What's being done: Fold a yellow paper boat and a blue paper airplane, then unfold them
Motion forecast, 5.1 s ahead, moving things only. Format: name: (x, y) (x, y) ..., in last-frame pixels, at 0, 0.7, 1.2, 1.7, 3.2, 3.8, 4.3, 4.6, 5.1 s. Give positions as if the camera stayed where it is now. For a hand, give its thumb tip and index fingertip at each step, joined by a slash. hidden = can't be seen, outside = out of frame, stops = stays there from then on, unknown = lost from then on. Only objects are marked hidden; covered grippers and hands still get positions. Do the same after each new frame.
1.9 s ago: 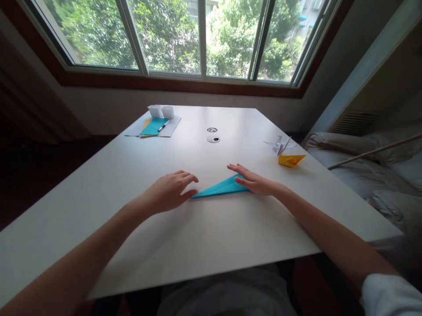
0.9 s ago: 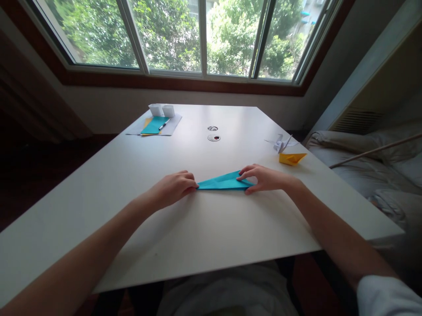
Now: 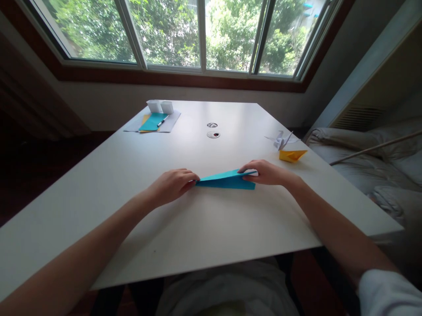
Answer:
blue paper airplane: (229, 181) (227, 186) (227, 185) (223, 185) (222, 183) (223, 173) (231, 173) (231, 175) (228, 182)
left hand: (193, 182)/(199, 183) (195, 181)/(201, 182) (198, 185)/(204, 180) (185, 178)/(188, 176) (188, 175)/(187, 171) (190, 174)/(187, 176) (194, 174)/(193, 175) (194, 178)/(194, 180) (188, 180)/(190, 180)
right hand: (245, 179)/(238, 175) (241, 165)/(240, 149) (228, 189)/(221, 178) (229, 189)/(222, 177) (228, 187)/(221, 178) (231, 176)/(242, 147) (235, 166)/(234, 157) (236, 165)/(234, 161) (236, 171)/(234, 167)

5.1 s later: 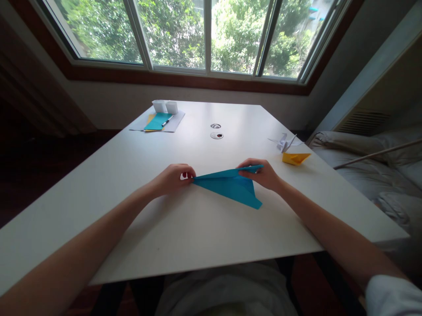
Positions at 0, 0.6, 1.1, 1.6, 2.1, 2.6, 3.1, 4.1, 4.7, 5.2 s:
blue paper airplane: (232, 183) (229, 174) (229, 171) (228, 165) (230, 168) (232, 169) (230, 171) (228, 183) (235, 186) (235, 186)
left hand: (193, 180)/(194, 180) (190, 178)/(192, 179) (201, 187)/(205, 185) (206, 190)/(210, 188) (209, 195)/(215, 195) (210, 203)/(223, 198) (211, 202)/(222, 198) (206, 186)/(209, 188) (192, 180)/(193, 185) (202, 180)/(204, 184)
right hand: (240, 172)/(238, 169) (246, 162)/(246, 155) (229, 184)/(223, 174) (234, 174)/(232, 169) (230, 187)/(224, 180) (227, 194)/(219, 176) (233, 169)/(229, 159) (233, 189)/(230, 187) (236, 184)/(236, 189) (237, 184)/(235, 187)

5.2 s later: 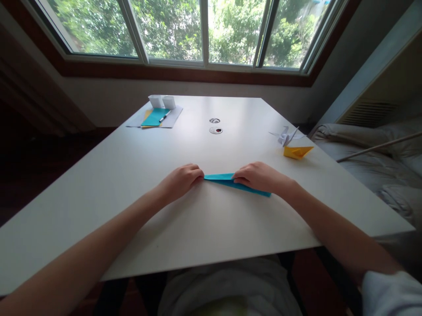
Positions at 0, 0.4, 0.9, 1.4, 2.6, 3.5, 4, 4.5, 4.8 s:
left hand: (201, 177)/(203, 181) (197, 176)/(198, 183) (193, 177)/(197, 181) (193, 178)/(192, 181) (226, 203)/(225, 184) (223, 203)/(222, 185) (222, 203)/(221, 184) (222, 203)/(220, 182) (205, 180)/(207, 180)
right hand: (237, 180)/(235, 183) (246, 179)/(250, 182) (246, 176)/(251, 177) (244, 176)/(249, 177) (245, 176)/(246, 172) (244, 174)/(245, 173) stops

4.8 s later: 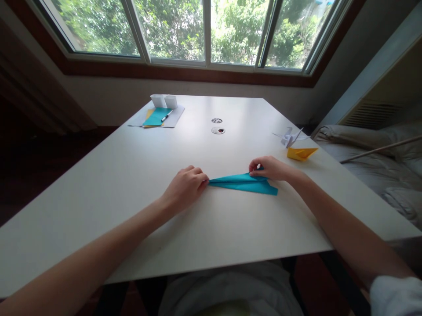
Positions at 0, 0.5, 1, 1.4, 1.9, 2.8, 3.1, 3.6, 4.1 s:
blue paper airplane: (245, 183) (254, 180) (256, 180) (258, 180) (257, 179) (255, 180) (256, 180) (255, 186) (257, 188)
left hand: (210, 182)/(210, 181) (214, 190)/(218, 194) (210, 191)/(213, 195) (214, 187)/(216, 194) (209, 189)/(210, 195) (215, 209)/(224, 199) (218, 210)/(224, 196) (222, 210)/(222, 201) (221, 211)/(220, 205)
right hand: (252, 174)/(251, 174) (229, 189)/(224, 190) (232, 188)/(228, 189) (229, 187)/(228, 188) (226, 186)/(228, 187) (226, 184)/(229, 186) stops

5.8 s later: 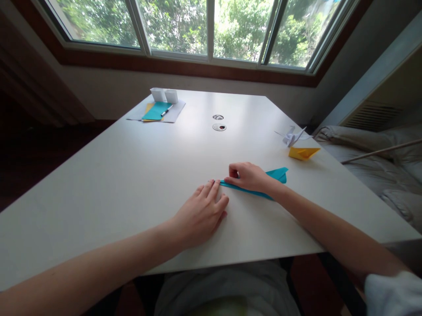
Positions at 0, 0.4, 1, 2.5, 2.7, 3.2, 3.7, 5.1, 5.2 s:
blue paper airplane: (258, 184) (259, 185) (255, 183) (256, 190) (257, 189) (256, 189) (242, 180) stops
left hand: (223, 210)/(222, 203) (223, 211)/(222, 203) (227, 211)/(225, 198) (243, 227)/(251, 215) (244, 228)/(250, 217) (245, 227)/(251, 217) (242, 217)/(244, 205) stops
right hand: (226, 180)/(233, 179) (229, 180)/(234, 180) (260, 174)/(263, 176) (256, 167)/(257, 166) (256, 167)/(256, 165) (254, 166)/(254, 160) (238, 185)/(239, 152) (241, 186)/(238, 157) (240, 181)/(238, 155)

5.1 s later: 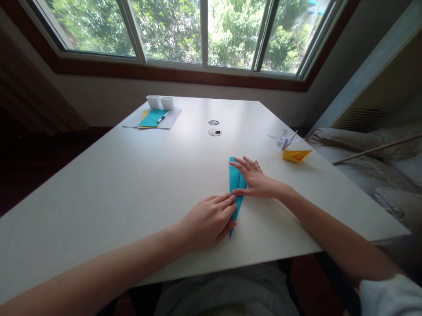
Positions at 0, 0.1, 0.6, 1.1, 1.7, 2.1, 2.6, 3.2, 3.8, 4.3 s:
blue paper airplane: (237, 186) (237, 186) (238, 185) (226, 175) (226, 175) (229, 174) (227, 176) (230, 168) (235, 185) (230, 170)
left hand: (234, 224)/(239, 210) (235, 224)/(239, 210) (235, 222)/(239, 209) (224, 207)/(230, 195) (218, 224)/(228, 215) (225, 208)/(232, 197) (224, 210)/(231, 202) (208, 185)/(204, 188) (203, 187)/(201, 185) (202, 179)/(201, 175)
right hand: (234, 190)/(231, 162) (234, 185)/(231, 160) (238, 162)/(241, 147) (225, 179)/(223, 171) (226, 179)/(223, 171) (230, 178)/(226, 170) (229, 179)/(220, 166) (239, 170)/(237, 167) (244, 183)/(237, 174) (243, 186)/(236, 158)

